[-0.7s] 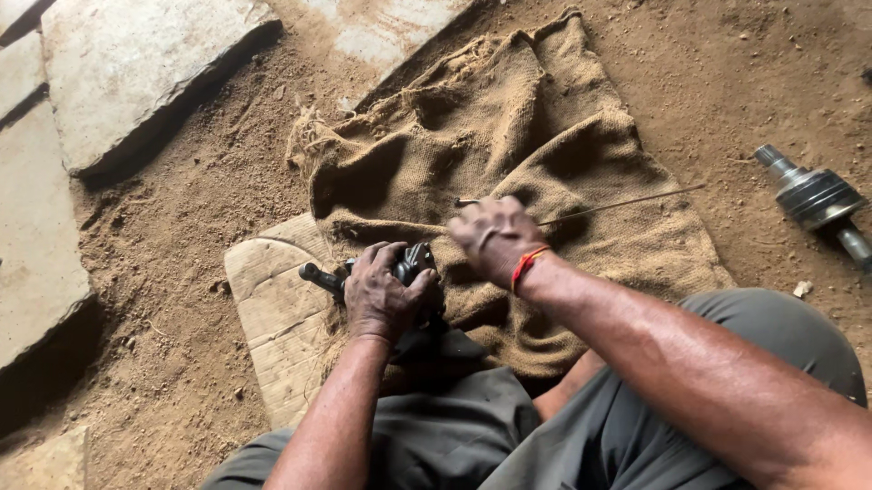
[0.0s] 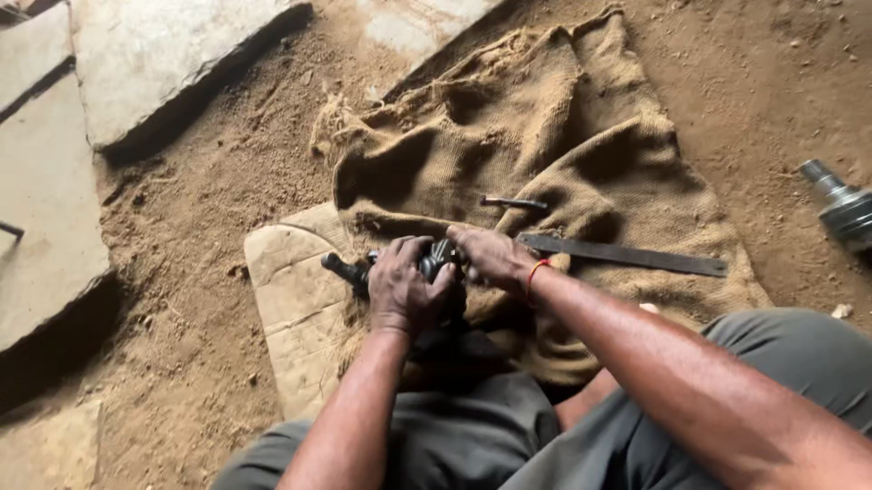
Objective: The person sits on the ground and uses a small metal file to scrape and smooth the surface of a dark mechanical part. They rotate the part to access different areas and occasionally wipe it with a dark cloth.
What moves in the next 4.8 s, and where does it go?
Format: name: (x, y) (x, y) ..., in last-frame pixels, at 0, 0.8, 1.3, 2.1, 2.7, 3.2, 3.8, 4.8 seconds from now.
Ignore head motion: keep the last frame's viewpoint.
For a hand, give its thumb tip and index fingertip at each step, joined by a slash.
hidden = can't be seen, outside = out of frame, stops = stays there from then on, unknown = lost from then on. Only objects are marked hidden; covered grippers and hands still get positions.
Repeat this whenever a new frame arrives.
dark metal mechanical part with lever arm: (420, 269) (415, 274) (429, 253) (418, 240) (425, 237) (433, 235) (405, 240) (404, 236)
left hand: (449, 273)/(428, 247) (452, 250)/(427, 225) (417, 272)/(388, 238) (364, 243)/(342, 254) (368, 240)/(373, 245) (375, 221)/(383, 232) (351, 226)/(364, 232) (371, 227)/(364, 235)
right hand: (455, 233)/(453, 253) (460, 243)/(470, 256) (480, 288)/(481, 290) (456, 259)/(452, 261) (474, 231)/(492, 247) (495, 223)/(508, 242) (468, 232)/(474, 259) (460, 229)/(472, 256)

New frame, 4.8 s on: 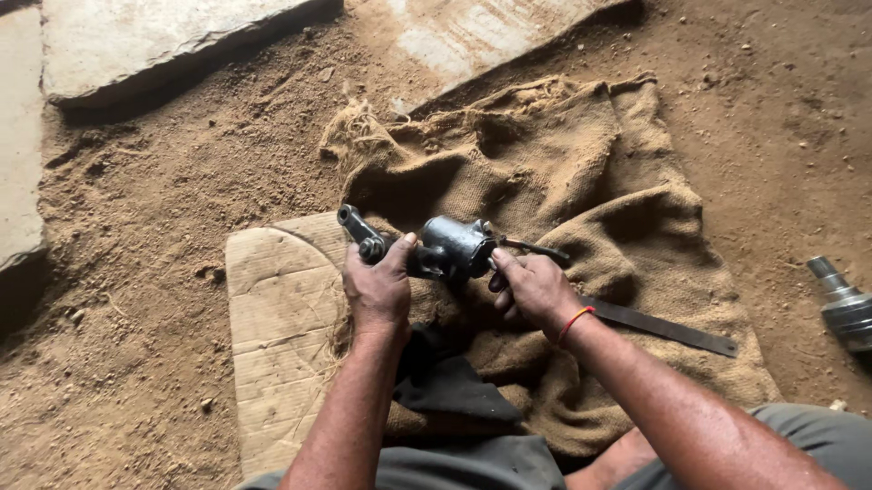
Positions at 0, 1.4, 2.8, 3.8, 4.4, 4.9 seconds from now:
right hand: (492, 256)/(496, 285) (493, 266)/(510, 268) (495, 262)/(512, 281) (487, 266)/(508, 272) (498, 255)/(505, 281) (497, 266)/(514, 276)

